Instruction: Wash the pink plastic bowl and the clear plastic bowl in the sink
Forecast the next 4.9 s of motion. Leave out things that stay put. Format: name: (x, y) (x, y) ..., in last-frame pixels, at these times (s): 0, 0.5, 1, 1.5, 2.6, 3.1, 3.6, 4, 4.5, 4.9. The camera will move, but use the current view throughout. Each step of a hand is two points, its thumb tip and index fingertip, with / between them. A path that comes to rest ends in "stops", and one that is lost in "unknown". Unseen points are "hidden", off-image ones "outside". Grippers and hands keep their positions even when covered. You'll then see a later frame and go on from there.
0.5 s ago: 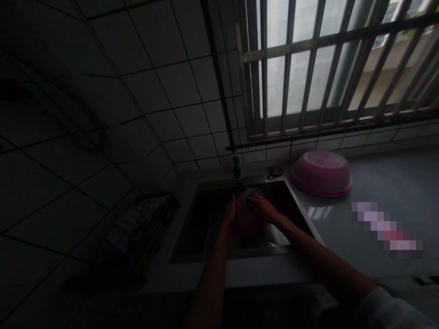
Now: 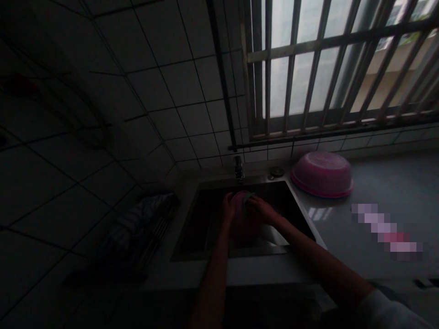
left hand: (233, 198)/(236, 195) (235, 195)/(240, 203) (234, 193)/(241, 203) (234, 197)/(238, 208) (239, 196)/(243, 201) (229, 189)/(242, 202) (227, 190)/(241, 200) (227, 191)/(241, 201) (230, 191)/(244, 201) (237, 192)/(243, 204)
right hand: (249, 208)/(244, 204) (252, 200)/(247, 196) (254, 199)/(251, 194) (243, 215)/(235, 212) (245, 209)/(238, 206) (245, 211)/(238, 209) (243, 217)/(237, 215) (253, 201)/(246, 197) stops

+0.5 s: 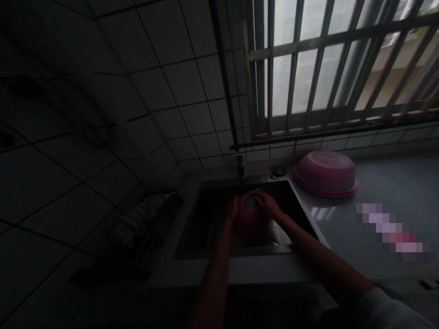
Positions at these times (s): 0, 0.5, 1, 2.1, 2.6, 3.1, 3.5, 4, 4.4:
left hand: (237, 195)/(241, 203) (236, 192)/(242, 203) (235, 197)/(240, 207) (240, 196)/(244, 200) (231, 189)/(243, 202) (229, 190)/(242, 200) (228, 191)/(243, 201) (231, 191)/(245, 201) (239, 192)/(245, 204)
right hand: (253, 199)/(249, 196) (256, 199)/(252, 194) (244, 215)/(236, 212) (246, 209)/(240, 205) (246, 211)/(240, 209) (244, 217)/(239, 215) (254, 200)/(248, 197) stops

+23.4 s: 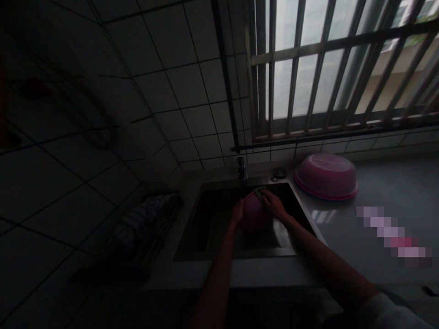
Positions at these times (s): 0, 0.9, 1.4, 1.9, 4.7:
gray-green scouring cloth: (259, 196) (259, 193) (260, 194) (258, 195) (249, 199)
left hand: (242, 195)/(247, 204) (232, 192)/(245, 203) unknown
right hand: (263, 196)/(258, 190) (259, 197)/(255, 191) (261, 196)/(255, 191) (260, 196)/(255, 191) (255, 203)/(248, 198)

